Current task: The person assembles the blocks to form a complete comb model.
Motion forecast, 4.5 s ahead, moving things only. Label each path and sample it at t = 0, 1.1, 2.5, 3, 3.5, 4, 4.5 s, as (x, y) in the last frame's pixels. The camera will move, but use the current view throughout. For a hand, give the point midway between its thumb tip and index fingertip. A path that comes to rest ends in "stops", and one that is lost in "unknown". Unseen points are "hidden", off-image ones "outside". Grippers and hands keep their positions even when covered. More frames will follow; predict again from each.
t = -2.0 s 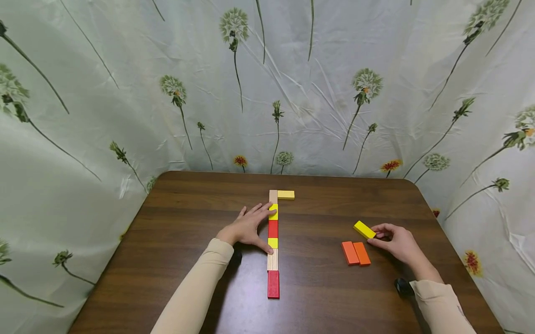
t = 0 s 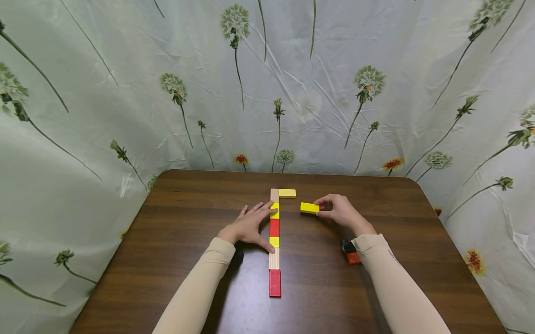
bright yellow block: (310, 209) (291, 206) stops
right hand: (314, 210) (294, 208) (294, 208) (309, 211) (326, 220) (339, 236) (343, 244)

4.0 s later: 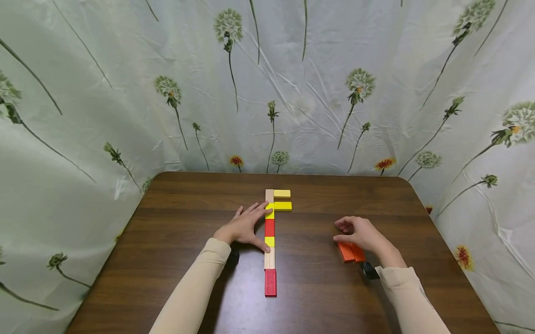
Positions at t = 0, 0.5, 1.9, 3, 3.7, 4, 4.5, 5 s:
coral orange block: (345, 251) (345, 251) (340, 244) (323, 239) (322, 240) (323, 239) (320, 224) (307, 213)
right hand: (333, 235) (336, 242) (339, 242) (320, 242) (324, 247) (327, 245) (324, 228) (311, 215)

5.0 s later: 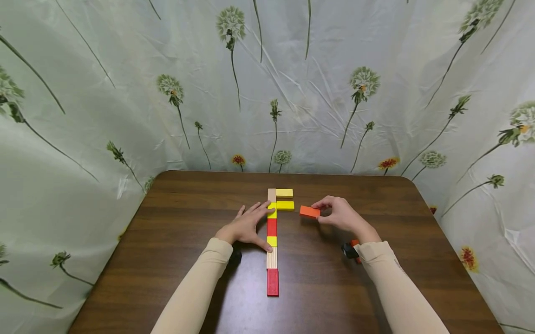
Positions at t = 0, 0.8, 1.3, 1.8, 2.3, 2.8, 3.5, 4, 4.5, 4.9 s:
coral orange block: (310, 212) (293, 212) (288, 214) (286, 216) stops
right hand: (314, 214) (297, 213) (292, 215) (289, 218) (288, 220) (288, 220) (301, 220) (321, 222) (342, 237) (353, 248)

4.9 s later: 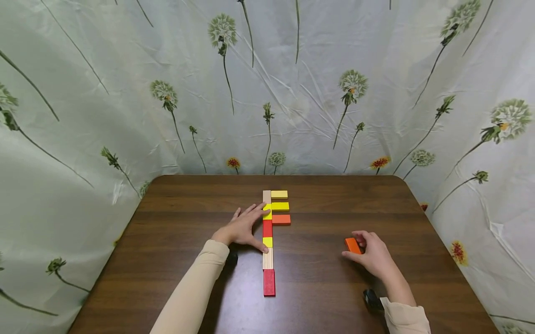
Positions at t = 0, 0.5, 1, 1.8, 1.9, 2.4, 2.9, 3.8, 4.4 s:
bright orange block: (354, 248) (354, 249) (347, 246) (314, 234) (311, 233) (301, 226) (294, 225) (281, 232) (281, 232)
right hand: (346, 246) (353, 255) (349, 252) (317, 238) (314, 236) (304, 230) (297, 228) (284, 236) (283, 237)

